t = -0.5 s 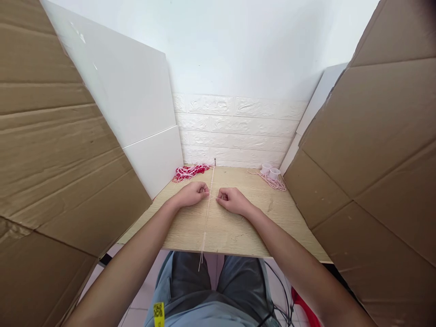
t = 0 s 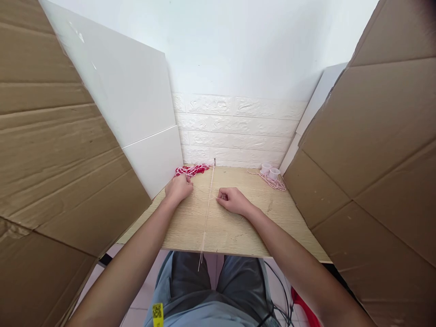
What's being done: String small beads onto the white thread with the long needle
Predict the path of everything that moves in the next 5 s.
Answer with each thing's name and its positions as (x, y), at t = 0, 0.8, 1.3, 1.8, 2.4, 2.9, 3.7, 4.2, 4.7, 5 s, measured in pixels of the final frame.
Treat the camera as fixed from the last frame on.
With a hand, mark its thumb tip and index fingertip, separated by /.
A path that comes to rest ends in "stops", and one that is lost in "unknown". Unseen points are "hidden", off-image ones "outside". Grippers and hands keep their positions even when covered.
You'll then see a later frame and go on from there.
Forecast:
left hand: (192, 183)/(189, 183) (211, 196)/(210, 195) (208, 187)/(206, 189) (199, 182)/(196, 184) (189, 183)/(188, 183) (196, 184)/(191, 186) (196, 185)/(190, 187) (193, 185)/(189, 187) (206, 190)/(202, 188) (200, 187)/(197, 186)
right hand: (219, 200)/(220, 202) (219, 200)/(220, 202) (219, 200)/(219, 202) (220, 198)/(218, 199) (221, 196)/(220, 189) (223, 195)/(226, 194) (226, 189)/(225, 188) (229, 191)/(226, 190) (224, 196)/(224, 195) (227, 194)/(225, 189)

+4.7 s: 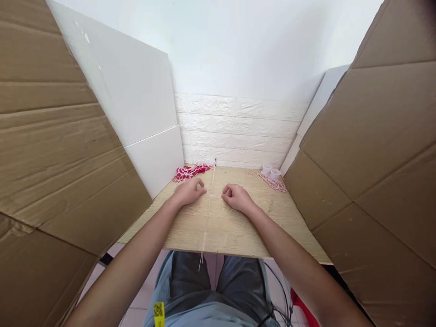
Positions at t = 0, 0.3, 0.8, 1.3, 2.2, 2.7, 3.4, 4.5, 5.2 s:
left hand: (207, 190)/(202, 188) (200, 187)/(197, 186) (207, 194)/(208, 195) (203, 192)/(202, 194) (205, 190)/(206, 189) (206, 190)/(206, 191) (205, 190)/(205, 191) (206, 192)/(207, 194) (208, 192)/(209, 194)
right hand: (225, 196)/(224, 195) (227, 194)/(225, 190) (220, 197)/(219, 195) (226, 195)/(226, 197) (220, 196)/(216, 195) (220, 197)/(216, 196) (221, 195)/(217, 196) (222, 194)/(219, 195) (215, 194)/(214, 193)

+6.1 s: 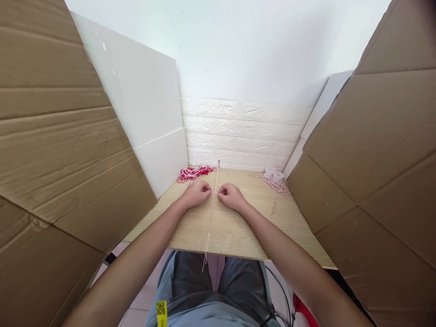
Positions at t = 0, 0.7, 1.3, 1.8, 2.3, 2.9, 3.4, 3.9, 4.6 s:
left hand: (209, 192)/(210, 194) (208, 191)/(208, 193) (208, 190)/(208, 192) (208, 188)/(202, 196) (215, 192)/(211, 192) (220, 194)/(219, 196) stops

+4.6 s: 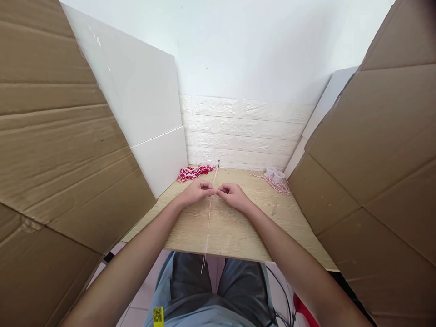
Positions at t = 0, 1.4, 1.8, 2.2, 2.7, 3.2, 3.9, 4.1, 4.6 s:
thin white thread: (215, 193) (219, 188) (218, 192) (218, 193) (218, 193) (218, 192) (225, 198) (226, 199) (228, 199)
left hand: (218, 193)/(213, 197) (210, 182)/(200, 194) (210, 187)/(198, 193) (208, 188)/(201, 194) (205, 187)/(199, 193) (206, 187)/(199, 193) (224, 203)/(226, 204) (227, 204)/(222, 209) (230, 207)/(228, 210)
right hand: (217, 192)/(218, 196) (260, 163)/(257, 169) (231, 185)/(229, 184) (240, 189)/(239, 188) (244, 183)/(244, 182) (248, 174)/(251, 169) (240, 181)/(240, 182) (240, 184)/(237, 181) (239, 194)/(233, 190)

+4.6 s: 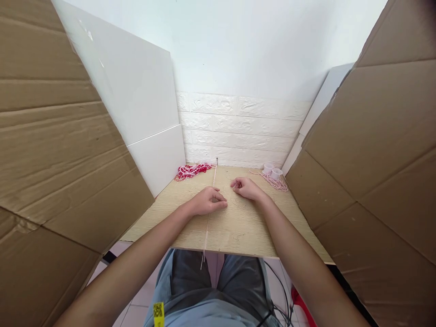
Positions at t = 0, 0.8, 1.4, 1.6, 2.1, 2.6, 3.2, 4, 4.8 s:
thin white thread: (226, 197) (223, 190) (218, 190) (217, 190) (215, 191) (214, 192) (215, 193) (214, 197) (215, 200)
left hand: (228, 205)/(227, 207) (224, 191)/(227, 189) (212, 184)/(214, 184) (213, 187)/(214, 182) (212, 184)/(212, 181) (216, 192)/(220, 188) (214, 184)/(215, 187) (209, 198)/(211, 198) (212, 204)/(210, 204)
right hand: (237, 192)/(231, 188) (233, 179)/(229, 176) (239, 178)/(235, 175) (232, 177)/(231, 173) (220, 190)/(222, 197) (220, 189)/(215, 178) (224, 194)/(226, 194) (229, 205)/(229, 205) (226, 204)/(228, 204)

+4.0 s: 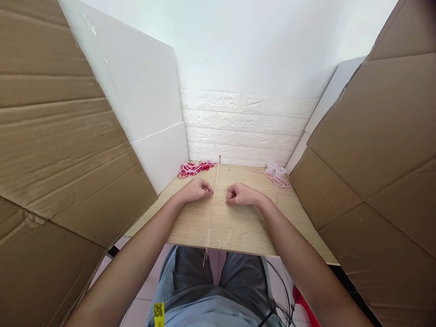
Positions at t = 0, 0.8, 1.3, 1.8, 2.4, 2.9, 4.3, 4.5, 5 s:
left hand: (212, 195)/(213, 196) (215, 201)/(212, 202) (201, 184)/(199, 184) (212, 193)/(211, 193) (213, 193)/(210, 195) (199, 181)/(197, 182) (212, 190)/(210, 189) (215, 195)/(215, 193) (212, 193)/(210, 194)

